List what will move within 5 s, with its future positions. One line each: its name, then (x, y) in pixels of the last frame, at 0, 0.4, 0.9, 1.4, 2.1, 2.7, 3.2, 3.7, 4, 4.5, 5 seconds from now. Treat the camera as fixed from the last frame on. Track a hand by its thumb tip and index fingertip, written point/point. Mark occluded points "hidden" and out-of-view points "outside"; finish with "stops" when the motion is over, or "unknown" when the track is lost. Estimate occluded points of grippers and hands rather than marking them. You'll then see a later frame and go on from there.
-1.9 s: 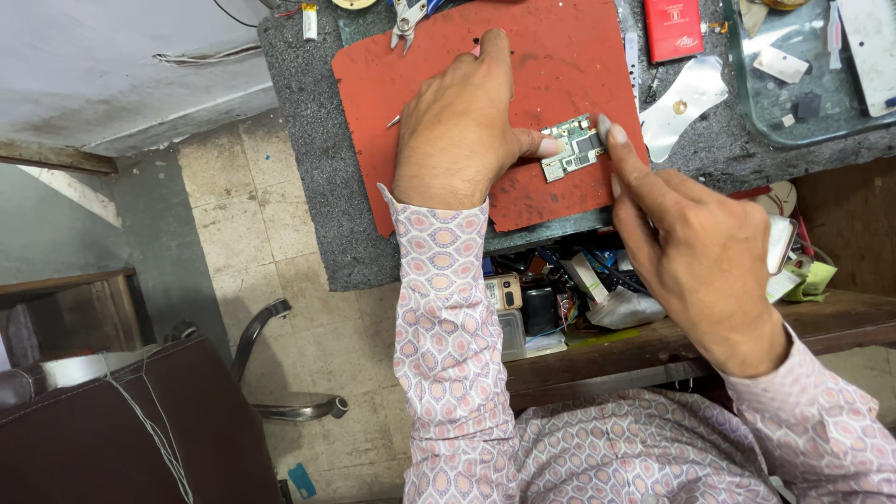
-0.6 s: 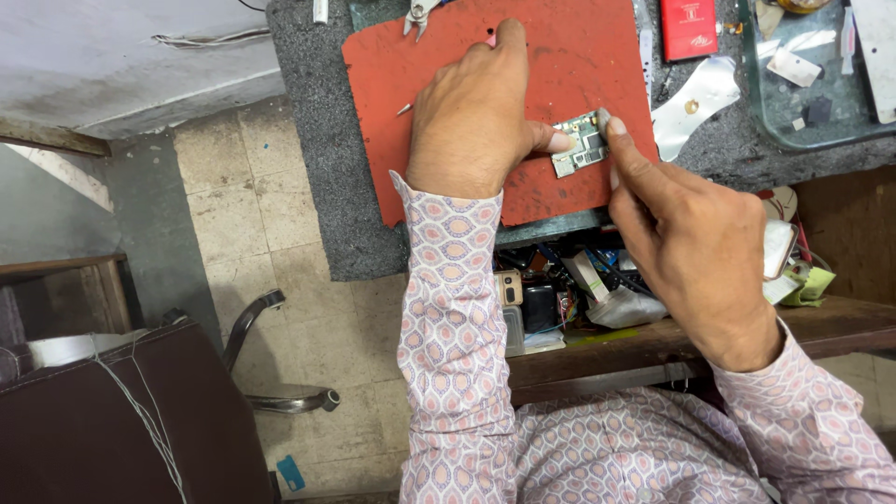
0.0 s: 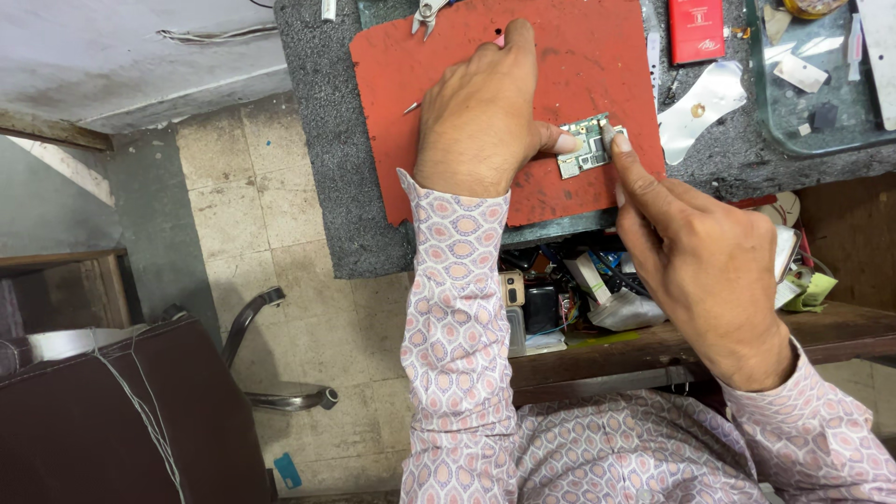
metal scalpel: (609, 137) (606, 138) (607, 147) (600, 138) (598, 148) (595, 150) (647, 205) (665, 140) (678, 136) stops
left hand: (569, 150)/(514, 59) (568, 152)/(515, 57) (573, 152)/(516, 53) (571, 149)/(517, 50) (573, 147)/(514, 45) (571, 147)/(512, 44) (569, 147)/(513, 40) (566, 149)/(506, 39) (567, 147)/(510, 41) (565, 145)/(505, 28) (562, 145)/(505, 38)
right hand: (625, 204)/(615, 141) (623, 203)/(612, 140) (623, 209)/(613, 146) (617, 206)/(606, 144) (613, 215)/(603, 148) (607, 217)/(599, 151) (669, 217)/(621, 176) (666, 162)/(599, 152) (678, 158)/(604, 146) stops

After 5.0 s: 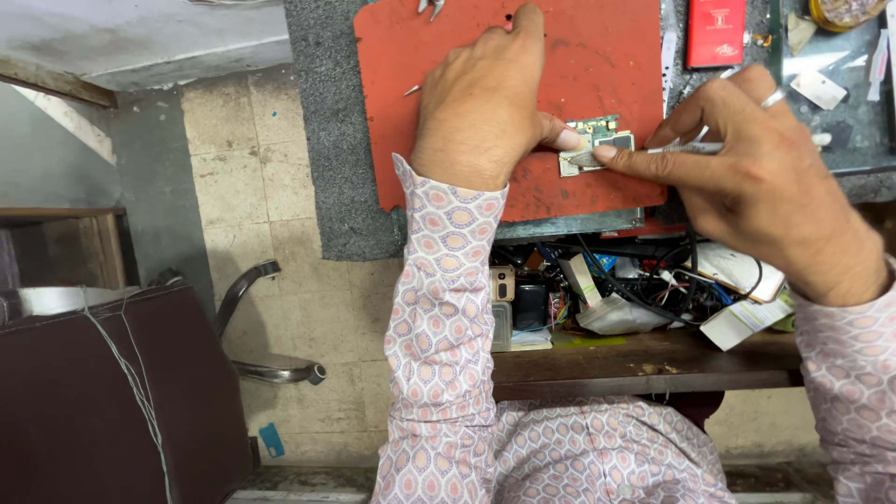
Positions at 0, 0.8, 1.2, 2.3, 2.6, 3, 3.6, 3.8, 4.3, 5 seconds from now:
metal scalpel: (686, 148) (692, 155) (701, 153) (718, 155) (704, 163) (692, 168) (705, 152) (698, 153) (701, 160) (706, 160)
left hand: (567, 148)/(518, 32) (573, 151)/(527, 38) (575, 154)/(526, 30) (578, 154)/(534, 34) (582, 152)/(540, 37) (578, 149)/(540, 39) (569, 148)/(518, 35) (572, 150)/(521, 36) (574, 151)/(523, 32) (570, 150)/(529, 32)
right hand: (681, 169)/(606, 156) (682, 175)/(613, 159) (687, 175)/(616, 158) (702, 180)/(633, 163) (699, 181)/(628, 163) (670, 184)/(609, 164) (696, 164)/(628, 149) (675, 170)/(613, 152) (684, 185)/(621, 168) (680, 174)/(622, 160)

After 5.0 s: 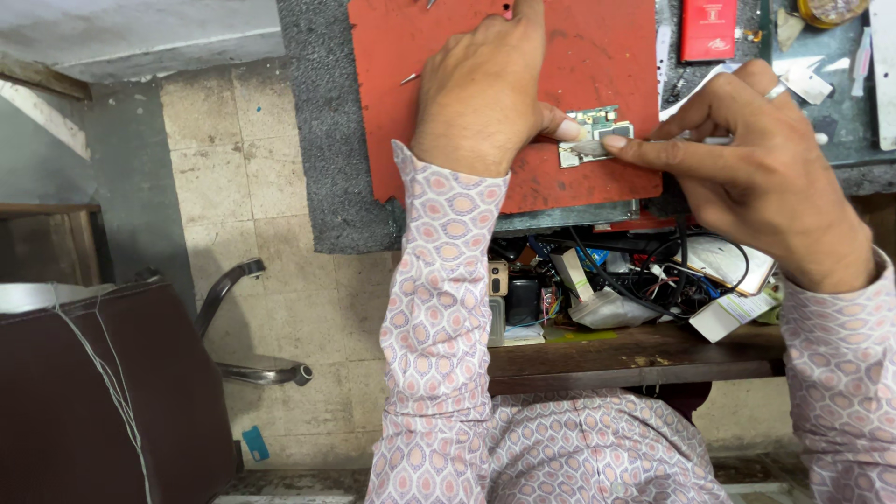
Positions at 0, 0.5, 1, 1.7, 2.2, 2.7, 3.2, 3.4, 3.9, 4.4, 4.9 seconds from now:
metal scalpel: (703, 141) (683, 134) (674, 135) (694, 135) (674, 138) (677, 141) (687, 140) (677, 140) (680, 141) (674, 140) (677, 150)
left hand: (563, 135)/(520, 13) (553, 132)/(509, 22) (554, 136)/(500, 7) (565, 134)/(514, 34) (564, 136)/(513, 45) (560, 139)/(510, 28) (561, 138)/(508, 26) (562, 138)/(510, 27) (563, 136)/(511, 28) (561, 138)/(511, 40) (563, 134)/(514, 27)
right hand: (676, 157)/(617, 143) (664, 151)/(602, 142) (661, 156)/(594, 143) (671, 162)/(611, 143) (670, 171)/(602, 142) (672, 166)/(605, 145) (658, 159)/(611, 140) (656, 166)/(604, 145) stops

